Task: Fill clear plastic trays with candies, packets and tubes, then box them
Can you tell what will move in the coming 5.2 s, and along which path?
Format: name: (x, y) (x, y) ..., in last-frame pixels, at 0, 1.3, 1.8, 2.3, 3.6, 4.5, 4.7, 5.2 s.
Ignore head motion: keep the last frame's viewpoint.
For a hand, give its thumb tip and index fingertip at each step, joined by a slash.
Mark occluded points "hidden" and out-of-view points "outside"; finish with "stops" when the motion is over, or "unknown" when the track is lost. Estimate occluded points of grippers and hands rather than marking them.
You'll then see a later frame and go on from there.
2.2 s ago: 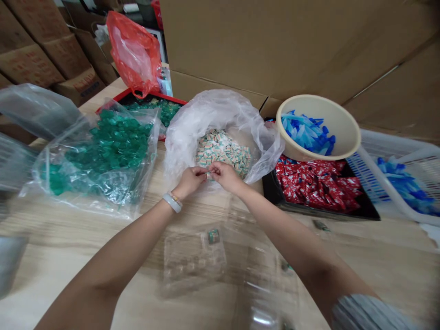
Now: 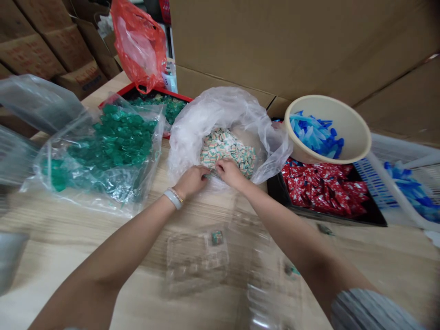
small stack of green-and-white packets: hidden hidden hidden (206, 170) (199, 168) (214, 171) (219, 171) outside
small stack of green-and-white packets: hidden hidden hidden hidden hidden hidden (269, 188) outside
left hand: (205, 179)/(213, 177) (206, 179)/(213, 176) (204, 182)/(210, 179) (208, 174)/(213, 171) (199, 173)/(205, 172) (209, 176)/(205, 176) (224, 171)/(216, 172) outside
right hand: (218, 166)/(215, 170) (211, 172)/(211, 175) (212, 175)/(214, 176) (226, 163)/(226, 166) (208, 162)/(206, 163) (209, 175)/(203, 175) (237, 177)/(238, 180) outside

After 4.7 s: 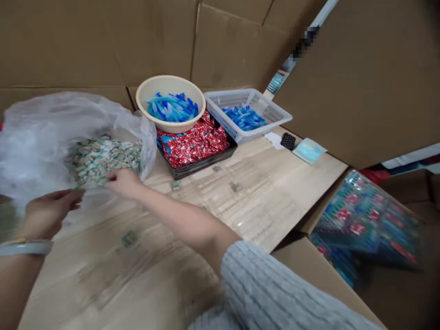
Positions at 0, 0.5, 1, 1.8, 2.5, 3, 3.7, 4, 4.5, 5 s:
small stack of green-and-white packets: (78, 192) (241, 207) (273, 211) hidden hidden hidden hidden hidden hidden hidden
small stack of green-and-white packets: (105, 181) (286, 189) (318, 192) (296, 190) (288, 194) (288, 199) (286, 212) hidden hidden hidden
left hand: (83, 188)/(78, 193) (247, 211)/(242, 208) (276, 214)/(275, 211) (279, 224)/(275, 214) (296, 215)/(294, 201) (295, 208)/(293, 200) (98, 176)/(104, 184) (103, 172)/(108, 172) (103, 163)/(107, 159) (97, 167)/(106, 168)
right hand: (105, 184)/(107, 186) (289, 189)/(289, 188) (322, 193)/(318, 190) (296, 191)/(290, 187) (293, 194)/(288, 193) (291, 197)/(285, 195) (133, 160)/(140, 168) (121, 161)/(115, 161) (122, 159)/(118, 158) (110, 167)/(105, 168)

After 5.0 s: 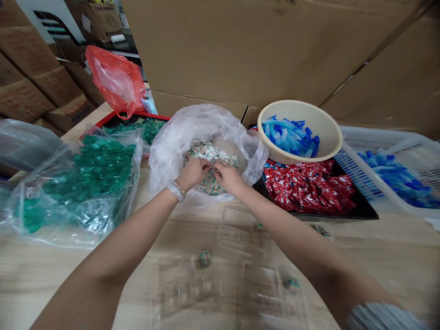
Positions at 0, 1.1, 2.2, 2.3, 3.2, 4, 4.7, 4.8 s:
left hand: (208, 168)/(212, 170) (196, 196)/(202, 192) (190, 203)/(194, 199) (191, 202)/(193, 197) (194, 203)/(199, 200) (193, 203)/(199, 202) stops
right hand: (216, 172)/(211, 171) (212, 194)/(205, 192) (202, 190)/(198, 191) (197, 191)/(193, 192) (199, 198)/(194, 198) (199, 202)/(198, 204) (205, 193)/(202, 192) (211, 189)/(209, 191)

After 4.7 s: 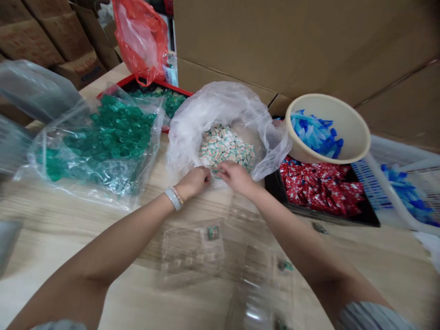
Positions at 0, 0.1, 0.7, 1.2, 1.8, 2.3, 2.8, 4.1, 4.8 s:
left hand: (208, 181)/(209, 182) (208, 182)/(211, 183) (209, 172)/(212, 172) (209, 178)/(212, 178) (208, 182)/(212, 182) (214, 177)/(216, 179) (208, 178)/(210, 180) (199, 184)/(205, 184) (200, 186)/(207, 187)
right hand: (221, 174)/(217, 173) (227, 171)/(224, 173) (220, 171)/(219, 170) (223, 166)/(225, 167) (215, 169)/(212, 170) (225, 160)/(220, 163) (226, 163)/(220, 166) (213, 180)/(207, 179) (210, 177)/(203, 171)

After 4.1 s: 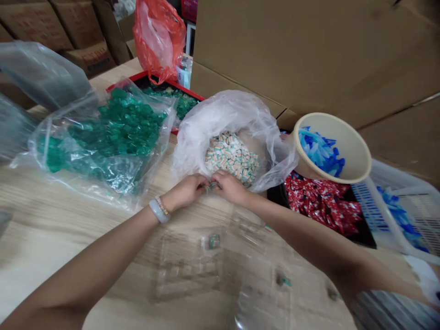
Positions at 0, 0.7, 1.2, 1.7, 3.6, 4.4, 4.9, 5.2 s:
small stack of green-and-white packets: (207, 185) (208, 184) (209, 183) (209, 185) (238, 187) (354, 245) stops
small stack of green-and-white packets: (213, 185) (213, 184) (214, 183) (215, 185) (273, 199) outside (413, 314) (420, 316)
left hand: (204, 190)/(210, 190) (205, 191)/(211, 193) (206, 193)/(211, 195) (207, 193)/(213, 196) (272, 205)/(259, 200) (387, 263)/(377, 257) (389, 268)/(380, 262) (383, 266)/(378, 261)
right hand: (217, 186)/(212, 185) (215, 183)/(208, 176) (214, 185)/(211, 179) (213, 188)/(214, 186) (276, 205)/(269, 204) outside (421, 328)/(404, 316) outside/(409, 318)

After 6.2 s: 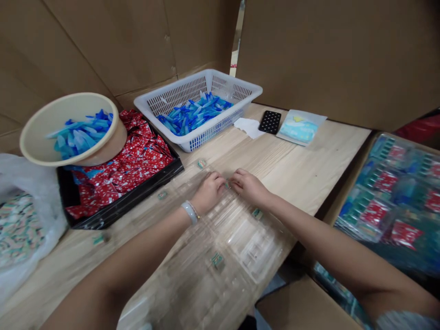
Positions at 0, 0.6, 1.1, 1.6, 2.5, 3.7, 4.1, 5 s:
left hand: (224, 186)/(228, 187) (226, 188)/(227, 185) (222, 185)/(227, 184) (197, 192)/(202, 190) (38, 232)/(45, 231) (219, 187)/(225, 186) (220, 187)/(225, 188) unknown
right hand: (232, 184)/(228, 184) (233, 185)/(231, 187) (236, 181)/(232, 185) (230, 182)/(229, 186) outside (232, 181)/(230, 182) (231, 183)/(227, 181) outside

